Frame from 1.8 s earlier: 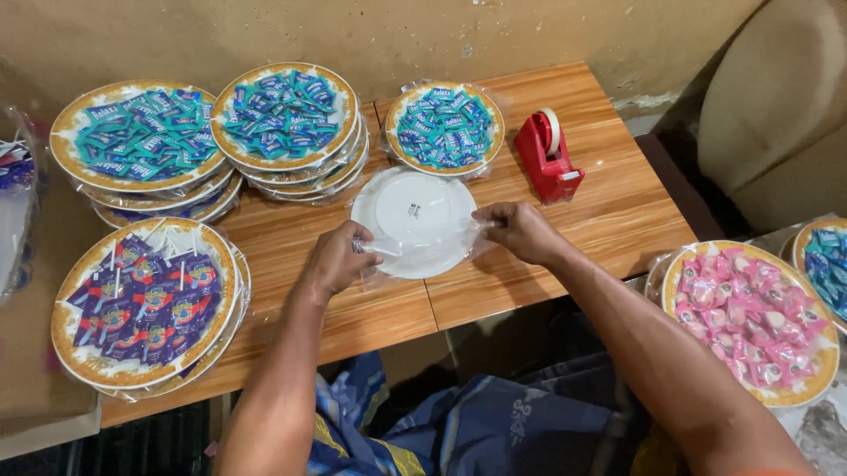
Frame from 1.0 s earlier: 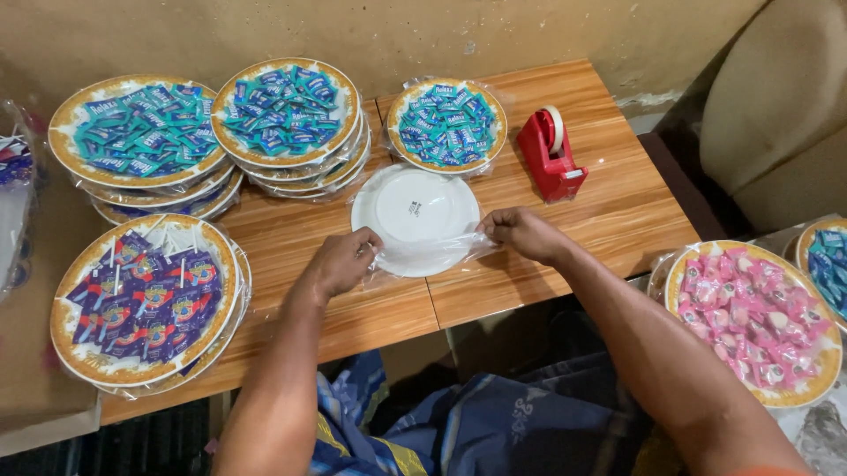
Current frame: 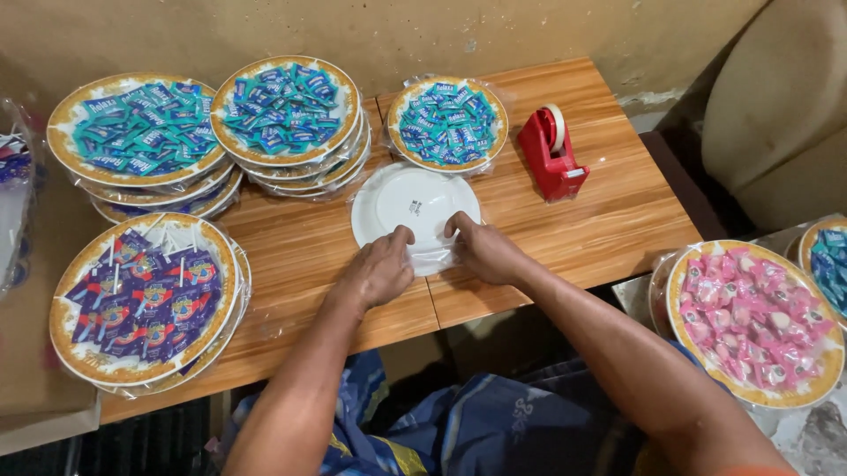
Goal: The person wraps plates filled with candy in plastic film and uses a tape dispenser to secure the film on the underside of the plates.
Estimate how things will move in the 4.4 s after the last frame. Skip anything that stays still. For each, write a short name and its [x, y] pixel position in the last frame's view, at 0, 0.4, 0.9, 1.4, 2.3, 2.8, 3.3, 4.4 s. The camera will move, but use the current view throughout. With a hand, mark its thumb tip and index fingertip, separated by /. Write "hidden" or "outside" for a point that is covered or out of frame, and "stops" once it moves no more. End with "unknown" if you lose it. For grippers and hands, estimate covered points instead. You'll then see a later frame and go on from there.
left hand: [404, 267]/[410, 244] [416, 267]/[418, 257] [410, 264]/[408, 267] [411, 267]/[413, 275] [410, 269]/[416, 273] [412, 270]/[415, 275] [401, 293]/[404, 270] [426, 273]/[424, 263]
right hand: [457, 253]/[450, 235] [454, 249]/[446, 243] [450, 255]/[451, 257] [449, 271]/[450, 249] [451, 267]/[460, 260] [450, 277]/[445, 255] [457, 260]/[460, 260] [444, 270]/[445, 267]

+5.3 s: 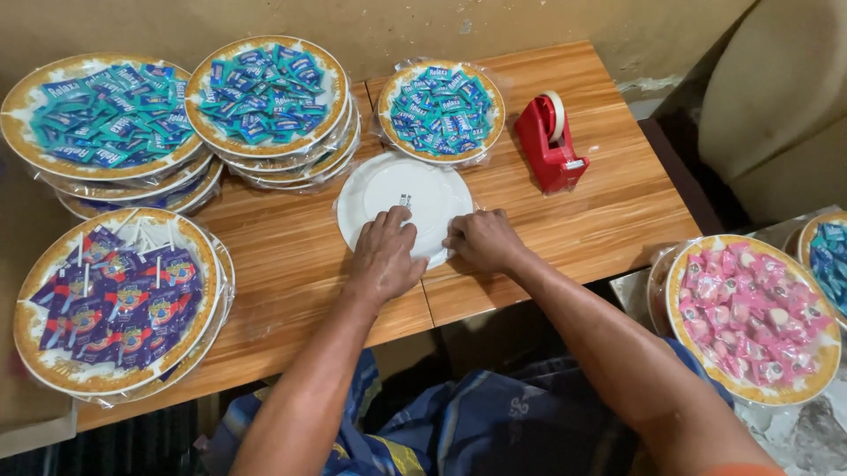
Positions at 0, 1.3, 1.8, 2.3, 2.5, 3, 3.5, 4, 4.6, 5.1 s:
left hand: [424, 259]/[411, 244] [428, 246]/[416, 221] [428, 246]/[417, 221] [427, 246]/[416, 220] [427, 246]/[415, 220] [424, 244]/[414, 219] [423, 244]/[414, 217] [429, 246]/[413, 218] [428, 244]/[413, 225] [427, 231]/[406, 223]
right hand: [450, 244]/[455, 245] [562, 156]/[567, 164] [585, 165]/[586, 170] [577, 172]/[582, 179] [567, 194]/[572, 198] [458, 238]/[445, 241] [450, 250]/[432, 240] [450, 254]/[433, 240] [454, 241]/[436, 233] [448, 251]/[424, 225]

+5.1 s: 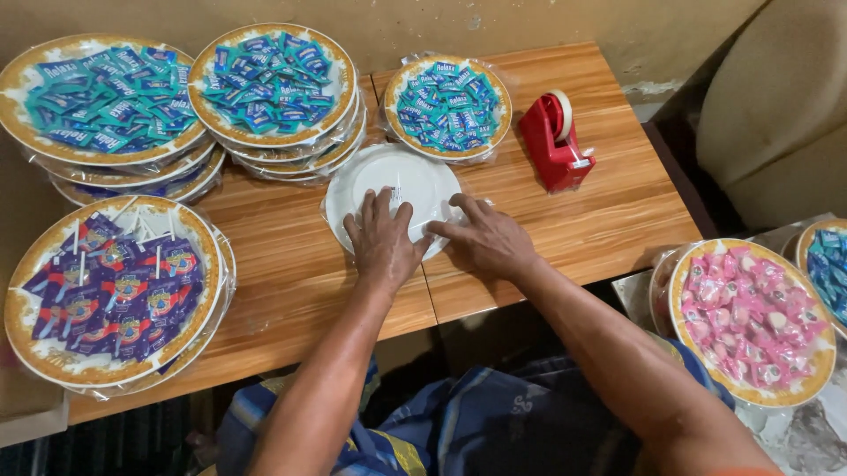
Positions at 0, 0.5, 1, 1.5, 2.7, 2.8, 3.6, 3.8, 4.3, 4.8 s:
white plate: [394, 204] [395, 204] [393, 205] [396, 204] [412, 214] [413, 215] stops
clear plastic film: [422, 230] [428, 227] [421, 232] [418, 235] [428, 246] [429, 246] [430, 247] [434, 248] [440, 248] [444, 248]
left hand: [431, 227]/[409, 219] [426, 240]/[410, 219] [423, 237]/[408, 219] [415, 238]/[404, 214] [418, 267]/[412, 259] [421, 259]/[414, 260] [421, 247]/[421, 246] [421, 254]/[427, 248] [417, 261]/[426, 244] [418, 264]/[427, 246]
right hand: [451, 248]/[428, 221] [491, 199]/[471, 184] [442, 257]/[429, 239] [449, 245]/[425, 210] [429, 259]/[439, 265] [434, 259]/[442, 263] [440, 247]/[443, 236] [440, 247]/[441, 236] [514, 170]/[514, 168] [580, 152]/[579, 156]

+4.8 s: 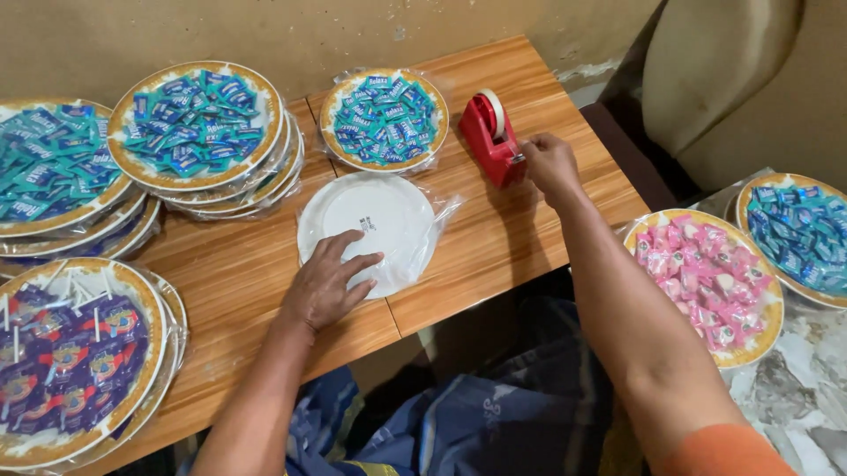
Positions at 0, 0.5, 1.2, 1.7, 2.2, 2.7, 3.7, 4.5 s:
white plate: [367, 233] [367, 233] [365, 235] [364, 231] [362, 231] [362, 231] [362, 232] [354, 245]
clear plastic film: [396, 259] [397, 260] [397, 261] [395, 256] [387, 256] [386, 257] [386, 260] [377, 275]
left hand: [372, 279]/[379, 260] [374, 280]/[379, 260] [372, 281]/[379, 261] [374, 276]/[377, 257] [384, 285]/[379, 258] [386, 268]/[376, 257] [385, 264]/[368, 250] [337, 284]/[334, 268]
right hand: [517, 145]/[519, 148] [517, 147]/[516, 151] [522, 173]/[524, 171] [475, 201]/[471, 210] [417, 273]/[386, 262] [416, 272]/[385, 259] [422, 248]/[386, 233] [427, 270]/[429, 264]

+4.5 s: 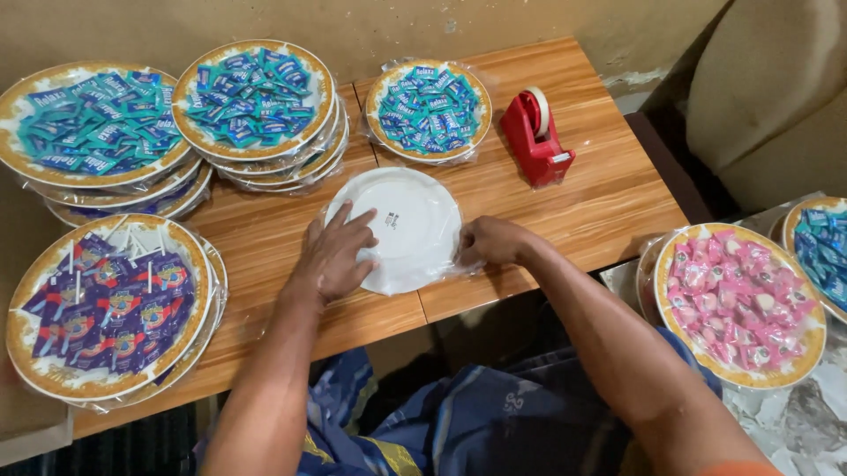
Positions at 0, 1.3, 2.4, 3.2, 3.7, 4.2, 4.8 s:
left hand: [374, 264]/[373, 249] [407, 275]/[400, 282] [409, 261]/[412, 246] stops
right hand: [461, 261]/[463, 256] [430, 262]/[426, 253] [459, 196]/[459, 193] [558, 146]/[556, 155] [563, 165]/[563, 161] [550, 184]/[561, 188] [450, 239]/[423, 229]

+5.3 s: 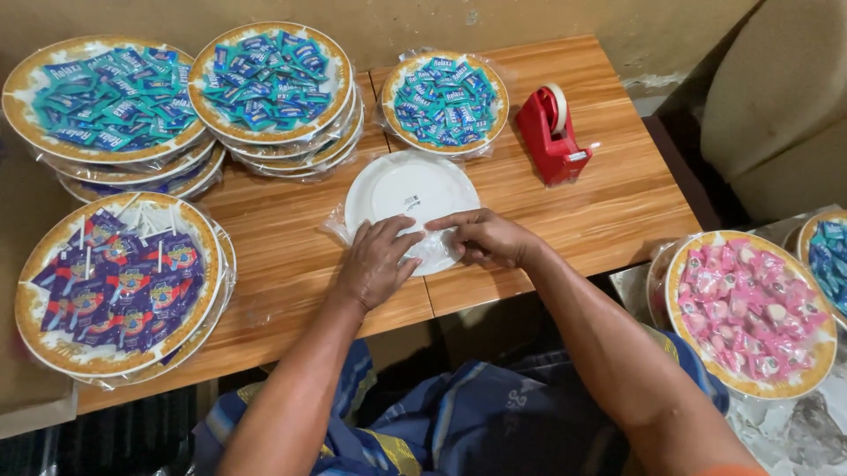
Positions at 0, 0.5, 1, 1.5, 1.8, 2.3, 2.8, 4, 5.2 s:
left hand: [417, 258]/[422, 239] [418, 258]/[428, 237] [417, 257]/[429, 236] [398, 254]/[425, 227] [315, 239]/[324, 206] [372, 263]/[375, 259] [416, 271]/[413, 271] [406, 249]/[402, 240] [400, 267]/[407, 236]
right hand: [456, 238]/[431, 223] [461, 240]/[433, 221] [455, 239]/[424, 227] [474, 225]/[458, 188] [481, 228]/[484, 237] [468, 214]/[466, 184] [468, 191]/[472, 159] [434, 252]/[439, 250] [561, 136]/[559, 129]

